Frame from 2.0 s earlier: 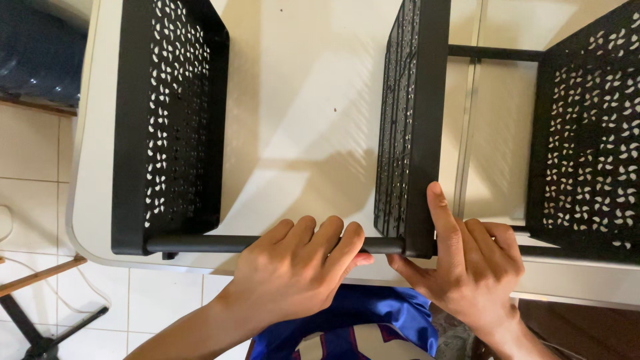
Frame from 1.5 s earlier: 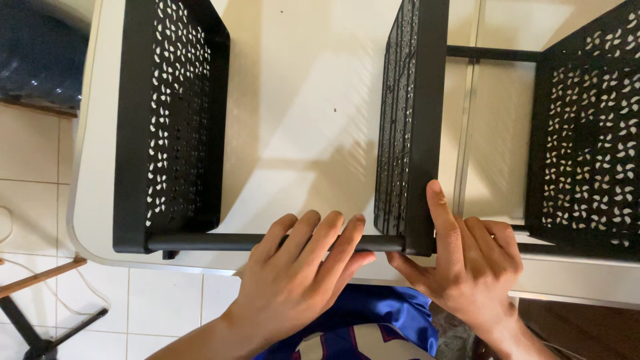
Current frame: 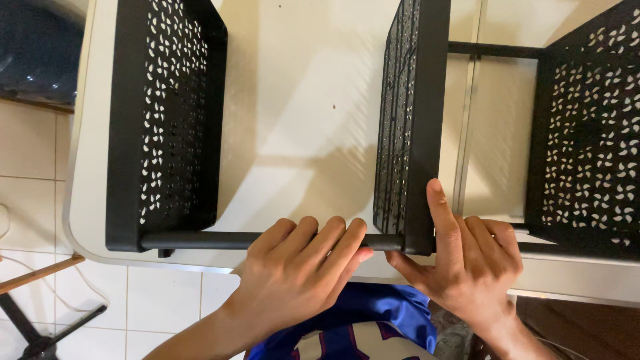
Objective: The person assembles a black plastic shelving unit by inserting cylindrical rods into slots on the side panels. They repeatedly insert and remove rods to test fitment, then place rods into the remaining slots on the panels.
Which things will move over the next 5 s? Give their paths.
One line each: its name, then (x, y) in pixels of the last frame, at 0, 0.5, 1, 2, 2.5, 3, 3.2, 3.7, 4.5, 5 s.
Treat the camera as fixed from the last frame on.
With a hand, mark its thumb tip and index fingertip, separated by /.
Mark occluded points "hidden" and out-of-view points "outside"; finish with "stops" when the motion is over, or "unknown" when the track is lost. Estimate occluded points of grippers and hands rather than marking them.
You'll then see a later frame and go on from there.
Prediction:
black perforated plastic tray: (168, 115) (164, 116) (167, 118) (173, 114) (159, 116) (173, 112) (180, 119) (156, 128) (163, 120) (164, 120)
black cylindrical rod: (272, 241) (271, 243) (274, 240) (284, 242) (279, 237) (299, 251) (287, 260) (320, 260) (322, 255) (294, 258)
left hand: (367, 252)/(354, 222) (349, 243)/(356, 227) (365, 246)/(354, 220) (374, 259)/(366, 229) (366, 278)/(356, 245) (150, 253)/(142, 228) (174, 253)/(158, 222) (198, 262)/(177, 231) (206, 255)/(178, 224) (204, 252)/(175, 226)
right hand: (383, 238)/(440, 181) (384, 242)/(440, 183) (386, 237)/(442, 182) (379, 223)/(439, 169) (375, 249)/(394, 211) (284, 271)/(284, 238) (248, 262)/(240, 231) (266, 260)/(285, 249) (264, 248)/(287, 246) (245, 254)/(243, 227)

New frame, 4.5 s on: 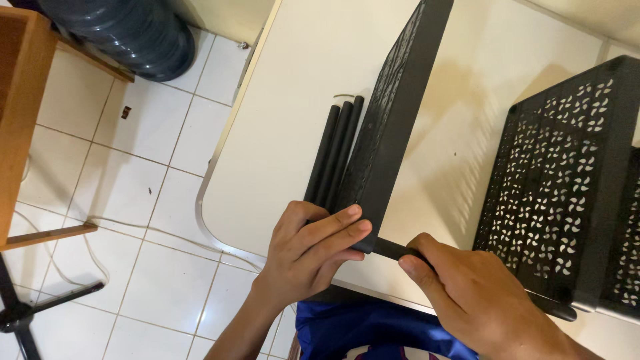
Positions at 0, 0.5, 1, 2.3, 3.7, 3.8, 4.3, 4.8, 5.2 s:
left hand: (368, 255)/(367, 222) (367, 253)/(365, 223) (364, 249)/(363, 221) (361, 244)/(361, 218) (362, 242)/(359, 214) stops
right hand: (405, 259)/(416, 262) (398, 262)/(410, 237) (400, 256)/(401, 244) (403, 251)/(401, 240) (401, 256)/(405, 237) (403, 255)/(405, 237) (401, 244)/(400, 247) (386, 266)/(395, 241) (395, 255)/(411, 238)

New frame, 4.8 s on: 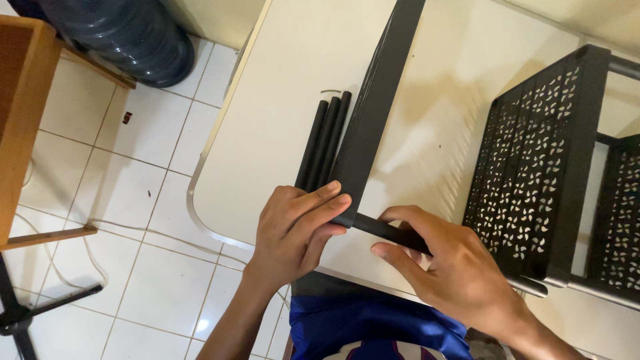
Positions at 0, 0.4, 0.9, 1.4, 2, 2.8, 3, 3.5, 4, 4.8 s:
black cylindrical rod: (448, 254) (451, 257) (447, 258) (446, 253) (443, 256) (445, 257) (442, 262) (430, 260) (406, 235) (412, 242)
left hand: (349, 225)/(345, 198) (347, 224)/(345, 196) (346, 224)/(344, 196) (345, 221)/(342, 195) (346, 222)/(343, 195) (355, 237)/(342, 195) (356, 229)/(342, 193) (356, 228)/(342, 193) (352, 223)/(332, 184) (330, 209)/(327, 177)
right hand: (373, 249)/(382, 226) (382, 240)/(397, 224) (388, 234)/(394, 235) (381, 242)/(387, 216) (386, 239)/(387, 220) (381, 241)/(394, 220) (383, 244)/(390, 225) (394, 225)/(380, 252) (364, 235)/(372, 217) (360, 225)/(375, 189)

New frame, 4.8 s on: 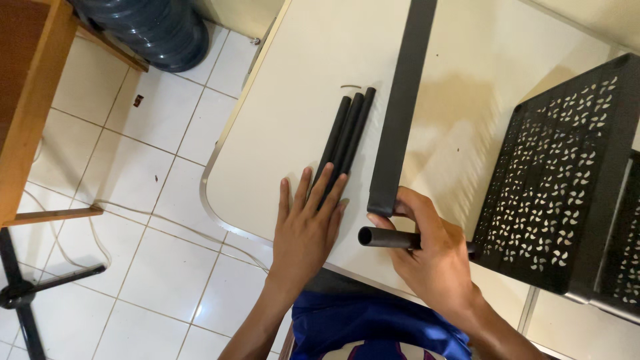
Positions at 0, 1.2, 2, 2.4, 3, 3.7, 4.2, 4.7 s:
black perforated plastic tray: (403, 105) (417, 146) stops
black cylindrical rod: (428, 243) (409, 251) (404, 235) (415, 226) (448, 233) (425, 230) (402, 226) (396, 226)
left hand: (343, 206)/(342, 174) (343, 212)/(337, 182) (329, 219)/(337, 198) (386, 211)/(387, 193) (475, 188)/(469, 173) (460, 167)/(449, 163) (404, 163)/(398, 165) (324, 184)/(325, 178)
right hand: (375, 223)/(393, 188) (367, 238)/(368, 216) (373, 234)/(377, 211) (390, 221)/(392, 210) (445, 221)/(419, 219) (418, 261)/(390, 252) (411, 271)/(386, 254) (438, 266)/(433, 244)

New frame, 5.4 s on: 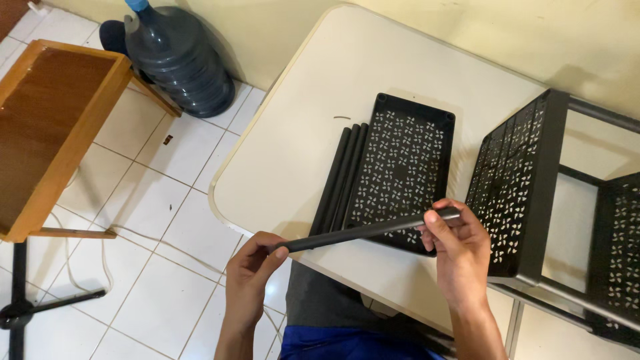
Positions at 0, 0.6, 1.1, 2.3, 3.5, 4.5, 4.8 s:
black cylindrical rod: (365, 231) (370, 225) (379, 223) (346, 222) (384, 201) (415, 179) (423, 179)
left hand: (285, 249)/(286, 248) (317, 289)/(308, 290) (371, 314)/(360, 313) (264, 250)/(256, 247) (391, 123)/(384, 129) (421, 182)/(410, 153) (425, 184)/(416, 160)
right hand: (433, 215)/(436, 208) (416, 174)/(420, 168) (386, 156)/(388, 146) (419, 206)/(417, 197) (382, 290)/(385, 290) (398, 239)/(410, 219) (401, 237)/(408, 218)

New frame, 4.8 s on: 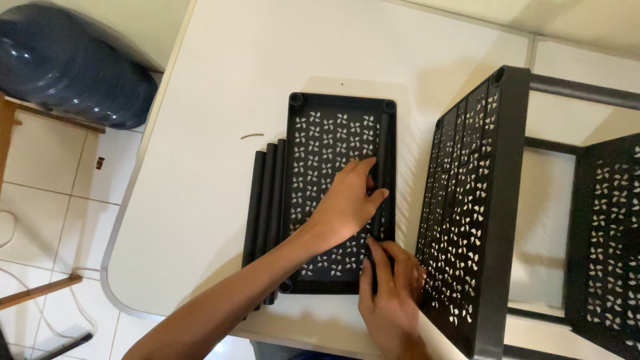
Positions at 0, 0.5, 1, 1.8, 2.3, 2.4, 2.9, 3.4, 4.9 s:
black cylindrical rod: (252, 228) (252, 228) (252, 228) (271, 222) (276, 215) (291, 221) (334, 232) (328, 253) (286, 254)
left hand: (385, 193)/(373, 161) (388, 189)/(376, 163) (315, 205)/(316, 187) (268, 281)/(257, 275) (267, 288)/(259, 274) (281, 292)/(275, 279) (336, 310)/(332, 290) (336, 324)/(331, 303) (193, 244)/(191, 219)
right hand: (366, 263)/(371, 240) (369, 265)/(371, 241) (347, 271)/(350, 245) (294, 281)/(282, 260) (297, 271)/(293, 249) (314, 255)/(311, 231) (330, 227)/(325, 209) (317, 209)/(314, 192) (380, 289)/(380, 271)

